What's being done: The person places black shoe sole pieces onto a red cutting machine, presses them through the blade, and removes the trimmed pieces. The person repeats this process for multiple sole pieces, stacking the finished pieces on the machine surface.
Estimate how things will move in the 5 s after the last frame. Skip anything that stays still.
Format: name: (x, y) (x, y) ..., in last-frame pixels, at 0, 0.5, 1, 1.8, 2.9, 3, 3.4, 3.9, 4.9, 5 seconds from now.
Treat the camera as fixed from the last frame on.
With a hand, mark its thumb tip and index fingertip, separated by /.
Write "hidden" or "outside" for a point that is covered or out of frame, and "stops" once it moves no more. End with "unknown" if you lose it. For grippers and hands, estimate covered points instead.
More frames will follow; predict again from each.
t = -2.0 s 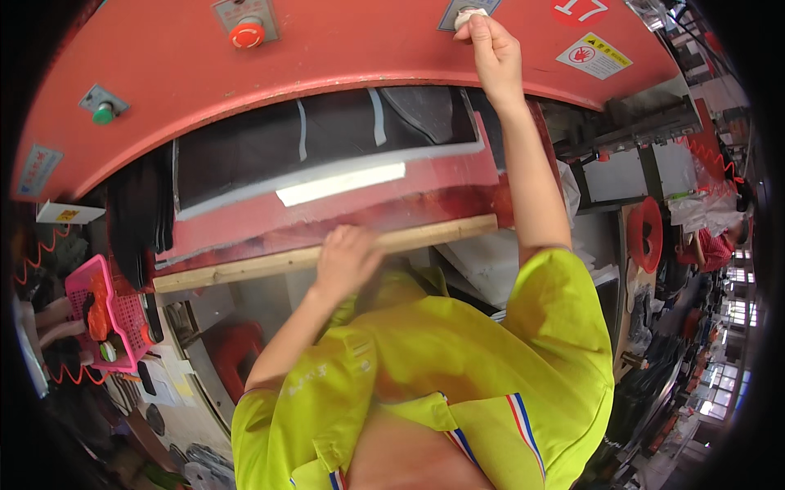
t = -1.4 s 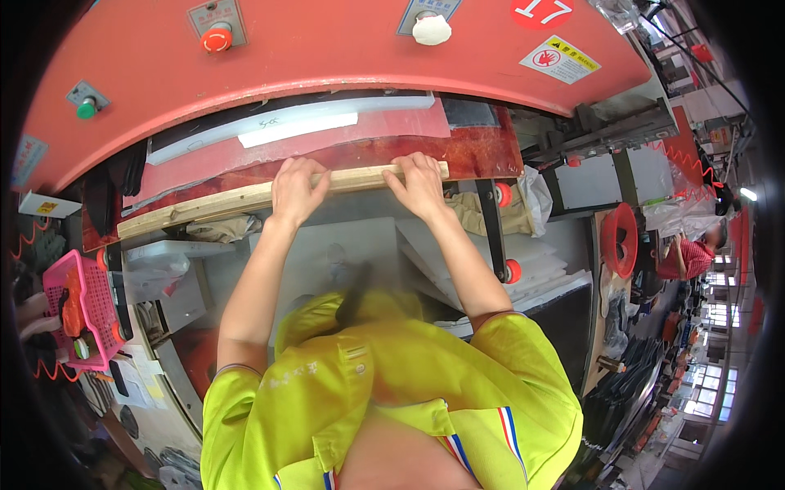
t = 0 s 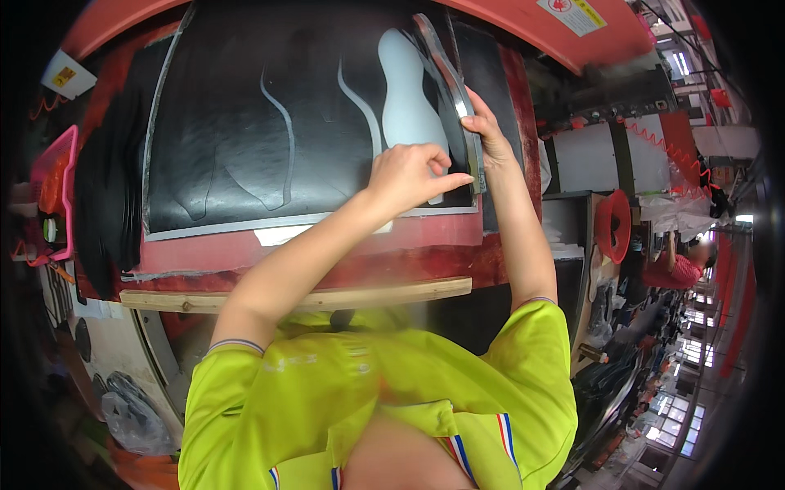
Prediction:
sole-shaped metal cutting die: (451, 98) (464, 105) (520, 166) (514, 171) stops
large black rubber sheet: (300, 116) (300, 116) (300, 116) (298, 101) (315, 144) (315, 144) (319, 156) (361, 111) stops
black cut sole pieces: hidden (440, 114) (363, 135) (363, 135) (368, 180) (372, 180) (332, 122) (326, 174) (201, 160) (245, 195)
left hand: (462, 185)/(440, 169) (425, 182)/(417, 179) (335, 209)/(325, 216) (141, 193)/(142, 195) (353, 250)/(404, 221) (357, 249)/(402, 218) (273, 173)/(283, 134) (360, 288)/(383, 231) (235, 200)/(250, 191) (287, 276)/(298, 246)
right hand: (463, 118)/(453, 84) (473, 114)/(458, 85) (505, 181)/(523, 157) (453, 171)/(470, 155) (409, 208)/(411, 187) (411, 200)/(408, 184) (368, 231)/(381, 211) (379, 235)/(371, 215) (314, 253)/(316, 241) (306, 261)/(302, 249)

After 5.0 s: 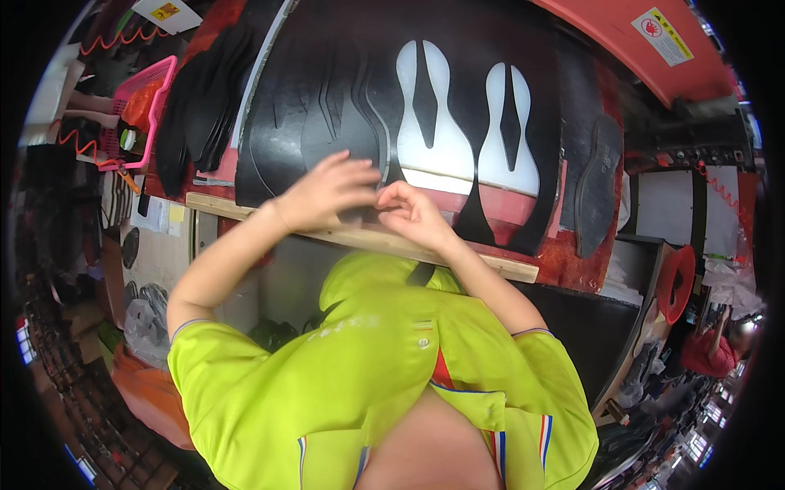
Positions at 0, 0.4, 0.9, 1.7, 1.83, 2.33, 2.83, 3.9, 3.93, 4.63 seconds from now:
large black rubber sheet: (466, 80) (382, 70) (377, 72) (373, 69) (372, 70) (372, 42) (359, 35) (379, 46) (379, 46) (386, 51)
black cut sole pieces: (341, 135) (312, 98) (187, 9) (278, 109) (253, 79) (200, 38) (164, 118) (182, 107) stops
left hand: (359, 223)/(379, 196) (274, 86)/(287, 80) (129, 5)/outside (281, 184)/(291, 175) (239, 115)/(247, 121) (152, 20)/(166, 11) (172, 166)/(175, 151) (190, 177)/(174, 164) (206, 186)/(193, 172) (258, 171)/(246, 178)
right hand: (382, 214)/(381, 202) (377, 172)/(375, 141) (347, 156)/(358, 127) (316, 191)/(312, 170) (314, 163)/(310, 137) (293, 148)/(295, 120) (299, 150)/(299, 118) (349, 155)/(361, 123) (369, 159)/(386, 128) (482, 201)/(503, 190)

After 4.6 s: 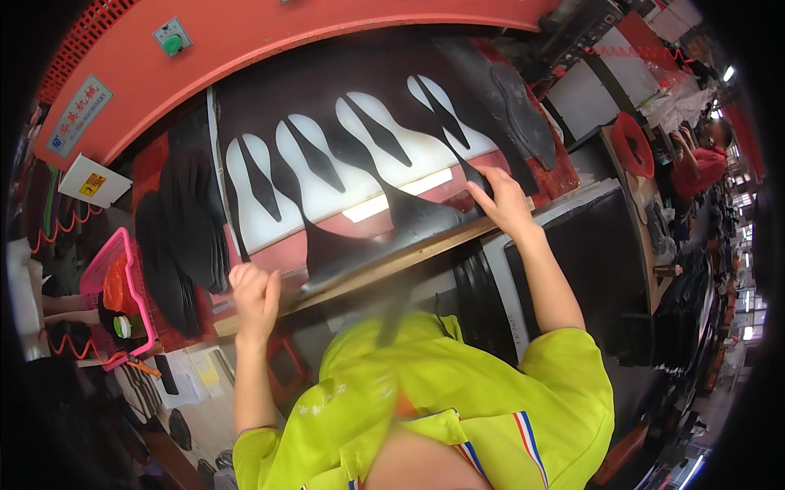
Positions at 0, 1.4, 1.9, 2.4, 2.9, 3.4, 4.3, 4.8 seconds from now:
sole-shaped metal cutting die: (524, 114) (524, 114) (524, 114) (512, 109) (518, 111) (318, 136) (273, 148) (269, 136)
large black rubber sheet: (337, 122) (361, 144) (365, 132) (350, 133) (348, 135) (341, 115) (337, 127) (337, 127)
left hand: (285, 280)/(276, 293) (234, 235)/(220, 220) (235, 235)/(221, 221) (227, 233)/(218, 225) (241, 224)/(232, 215) (273, 236)/(247, 212) (276, 233)/(259, 215) (300, 204)/(256, 179)
right hand: (471, 192)/(478, 175) (492, 161)/(504, 141) (489, 144)/(493, 132) (504, 144)/(518, 108) (518, 120)/(515, 95) (306, 142)/(304, 115) (260, 188)/(259, 134) (258, 175)/(260, 123)

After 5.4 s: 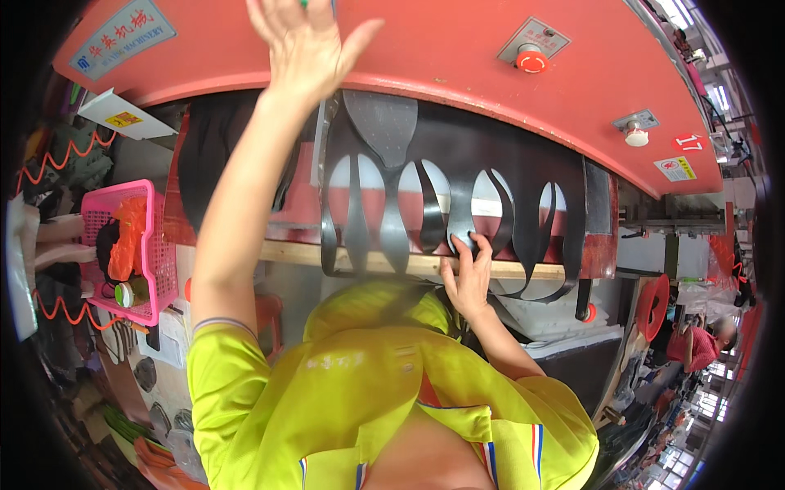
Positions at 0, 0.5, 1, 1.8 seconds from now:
sole-shaped metal cutting die: (383, 120) (383, 120) (383, 120) (388, 227)
large black rubber sheet: (460, 165) (464, 147) (455, 185) (466, 295)
red sliding tray with wooden handle: (411, 245) (418, 187) (408, 255) (376, 394)
left hand: (364, 29)/outside (404, 183)/(392, 168) (394, 255)/(386, 247) (348, 275)/(363, 270)
right hand: (447, 263)/(461, 239) (467, 197)/(482, 182) (477, 264)/(484, 236) (371, 304)/(388, 227)

